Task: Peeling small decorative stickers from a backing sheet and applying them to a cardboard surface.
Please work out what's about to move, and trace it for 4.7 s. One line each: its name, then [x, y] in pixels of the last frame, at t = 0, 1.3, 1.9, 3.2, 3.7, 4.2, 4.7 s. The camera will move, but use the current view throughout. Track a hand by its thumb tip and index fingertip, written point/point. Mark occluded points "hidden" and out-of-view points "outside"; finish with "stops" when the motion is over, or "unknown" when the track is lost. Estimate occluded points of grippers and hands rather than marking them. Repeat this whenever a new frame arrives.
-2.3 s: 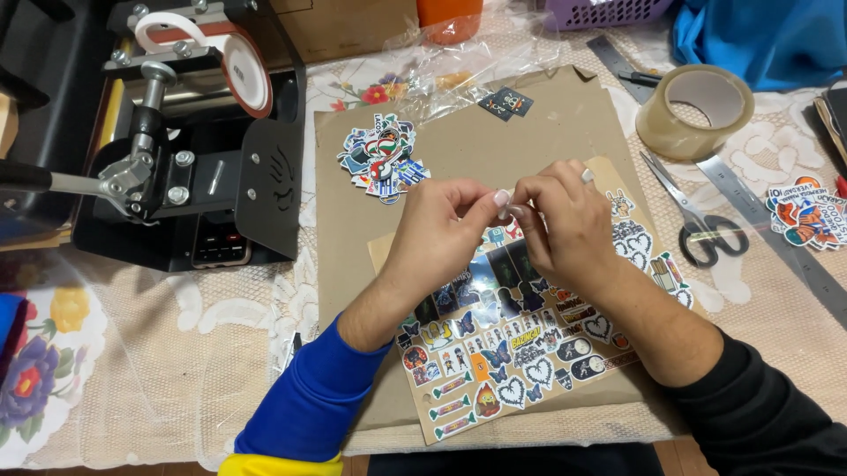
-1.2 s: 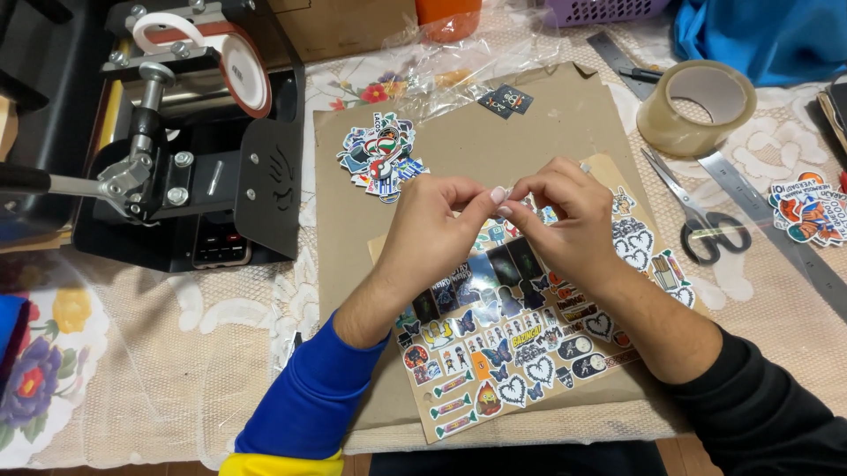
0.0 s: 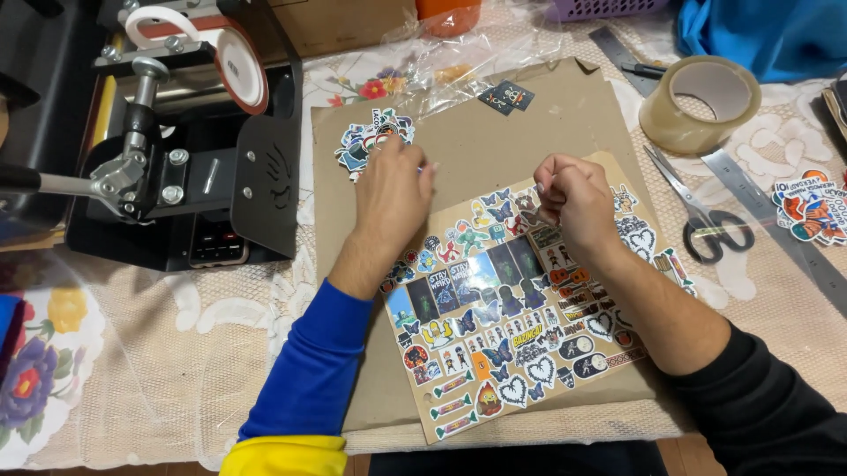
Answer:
brown backing sheet covered in stickers: [527, 299] [533, 303] [531, 298] [532, 298] [515, 278] [504, 275] [502, 261]
elongated white-backed sticker: hidden hidden [481, 208] [481, 208] [496, 215] [498, 222] [507, 200]
left hand: [430, 170]/[418, 168] [457, 197]/[449, 191] [343, 427]/[374, 407] [470, 220]/[470, 217] [482, 210]/[461, 243] [466, 206]/[468, 224] [450, 194]/[459, 187]
right hand: [551, 184]/[540, 194] [497, 216]/[496, 197] [495, 203]/[497, 200] [499, 189]/[499, 178] [471, 238]/[519, 222] [500, 220]/[511, 228] [519, 210]/[531, 224]

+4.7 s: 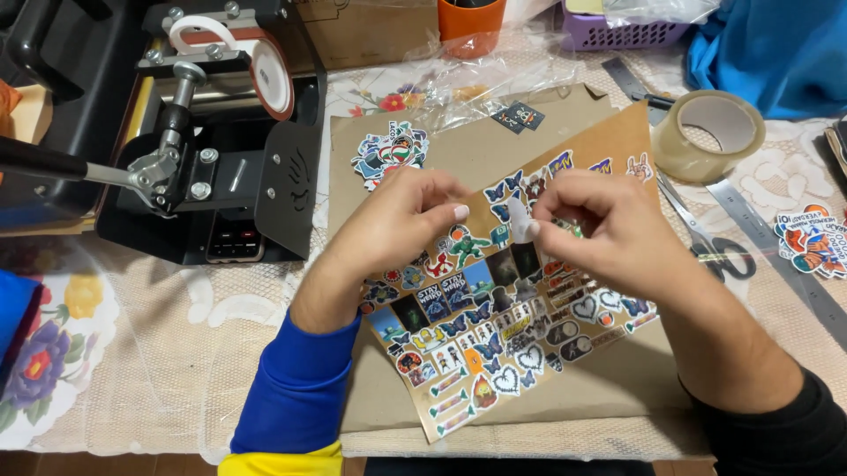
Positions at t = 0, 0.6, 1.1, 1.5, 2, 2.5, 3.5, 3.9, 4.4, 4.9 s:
brown backing sheet covered in stickers: [513, 278] [515, 297] [524, 298] [524, 298] [524, 298] [524, 298] [524, 298] [524, 298] [522, 299] [537, 306]
elongated white-backed sticker: [519, 219] [492, 212] [486, 205] [484, 205] [483, 204] [489, 208] [503, 186] [441, 161] [444, 174] [444, 174]
left hand: [467, 210]/[475, 204] [498, 224]/[501, 229] [489, 210]/[492, 214] [482, 205]/[487, 214] [478, 201]/[481, 212] [492, 210]/[496, 219] [476, 238]/[480, 223] [468, 229]/[470, 205] [484, 226]/[488, 211] [490, 233]/[503, 228]
right hand: [533, 229]/[544, 243] [507, 209]/[510, 198] [497, 209]/[495, 202] [490, 211]/[491, 212] [508, 198]/[509, 200] [544, 190]/[534, 213] [508, 198]/[513, 193] [455, 159]/[449, 155] [501, 228]/[511, 216] [506, 225]/[509, 223]

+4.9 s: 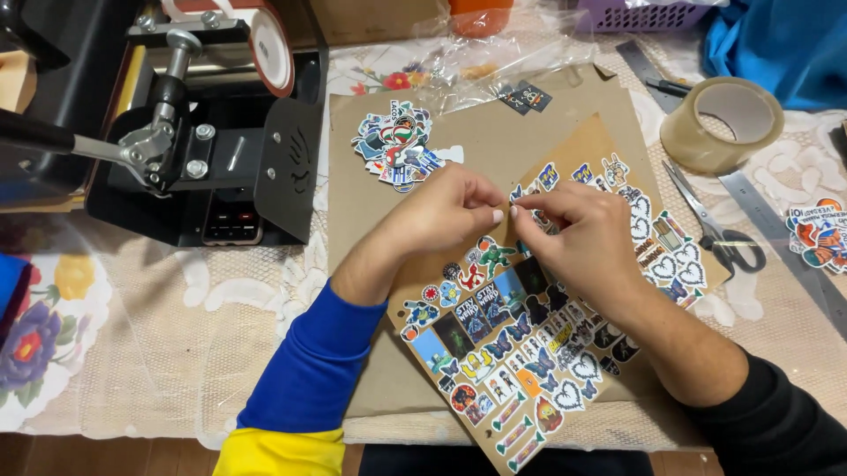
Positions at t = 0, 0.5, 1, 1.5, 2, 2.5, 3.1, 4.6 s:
brown backing sheet covered in stickers: [545, 291] [565, 297] stops
left hand: [498, 216]/[511, 211] [484, 207]/[508, 193] [503, 205]/[511, 210] [503, 202]/[514, 206] [509, 198]/[514, 199] [507, 205]/[511, 203] [511, 201]/[513, 198] [501, 200]/[513, 204]
right hand: [515, 208]/[519, 206] [527, 193]/[520, 190] [521, 193]/[524, 177] [521, 201]/[520, 199] [520, 204]/[520, 201] [516, 209]/[519, 212] [518, 206]/[521, 205] [513, 199]/[512, 207]

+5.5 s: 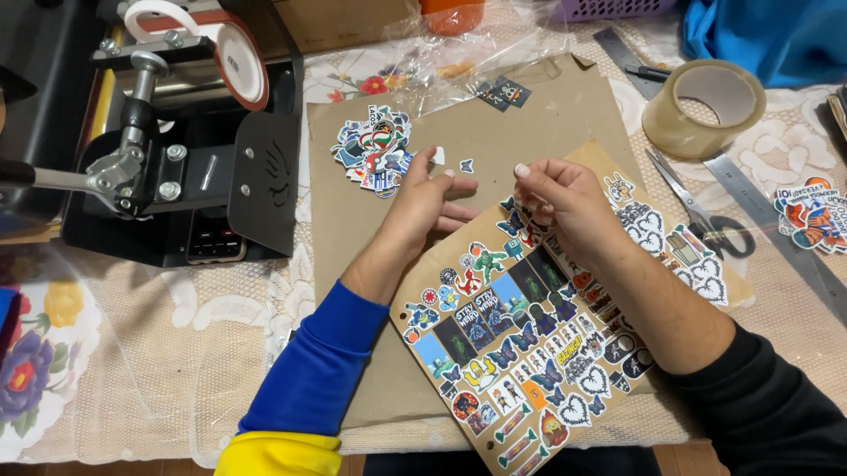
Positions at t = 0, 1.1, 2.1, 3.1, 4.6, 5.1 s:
brown backing sheet covered in stickers: [553, 304] [553, 304] [519, 296] stops
small white-backed butterfly sticker: hidden [518, 206] [513, 179] [513, 179] [514, 182] [513, 192]
left hand: [449, 173]/[431, 152] [501, 227]/[513, 214] [504, 189]/[502, 186] [505, 183]/[513, 176] [499, 186]/[503, 181] [503, 187]/[501, 191]
right hand: [519, 169]/[521, 183] [508, 203]/[515, 204] [514, 181]/[507, 185] [514, 180]/[507, 178] [517, 187]/[516, 187] [512, 190]/[512, 195]

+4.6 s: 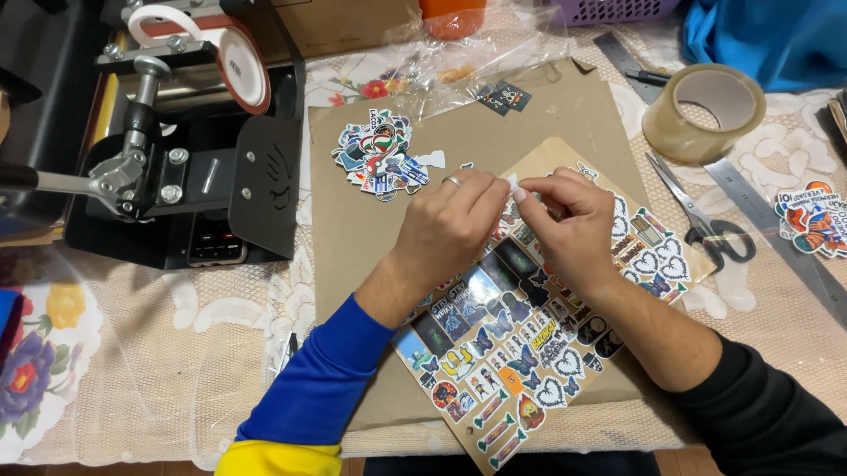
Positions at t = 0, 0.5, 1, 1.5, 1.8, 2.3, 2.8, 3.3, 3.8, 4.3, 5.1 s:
small white-backed butterfly sticker: [513, 186] [512, 196] [506, 197] [502, 201] [495, 195] [433, 157] hidden hidden hidden hidden hidden
left hand: [498, 191]/[503, 185] [503, 191]/[501, 195] [498, 194]/[499, 195] [489, 193]/[489, 200] [444, 148]/[449, 149] [347, 154]/[346, 158] [428, 192]/[447, 185] [495, 201]/[493, 217] [524, 211]/[518, 238] [554, 225]/[548, 216] [276, 321]/[265, 310]
right hand: [516, 191]/[515, 191] [512, 194]/[512, 200] [512, 198]/[514, 201] [509, 201]/[510, 203] [505, 198]/[505, 198] [455, 171]/[452, 171] [517, 142]/[454, 172] [616, 167]/[513, 176] [639, 175]/[527, 168] [642, 193]/[521, 182] [672, 169]/[556, 161]

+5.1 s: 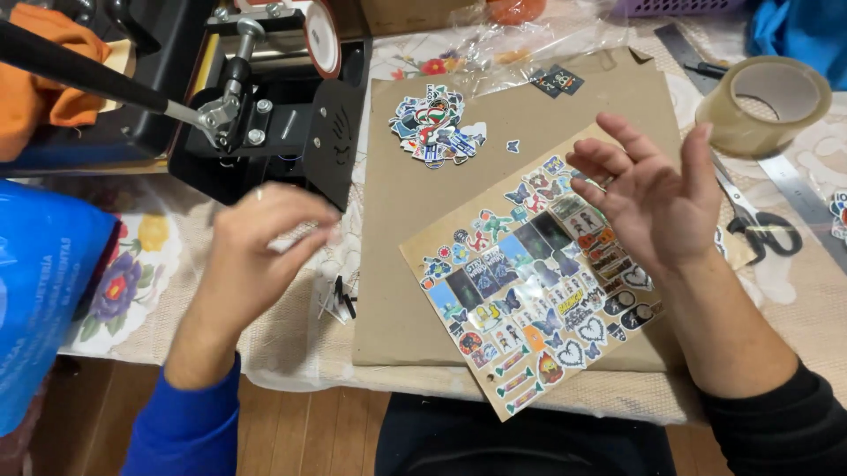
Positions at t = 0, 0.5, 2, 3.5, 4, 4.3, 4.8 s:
brown backing sheet covered in stickers: [543, 267] [543, 267] [549, 253] [543, 276] [531, 284] stops
small white-backed butterfly sticker: hidden hidden [549, 155] [563, 169] [575, 164] [566, 171] [565, 172]
left hand: [342, 234]/[335, 223] [326, 297]/[338, 280] [458, 302]/[453, 202] [534, 186]/[545, 173] [540, 158]/[543, 141] [563, 174]/[557, 172] [555, 171]/[559, 167]
right hand: [711, 126]/[602, 125] [622, 157]/[579, 147] [642, 153]/[639, 142] [562, 171]/[567, 172] [588, 161]/[582, 165] [575, 174]/[568, 179] [566, 180]/[565, 176]

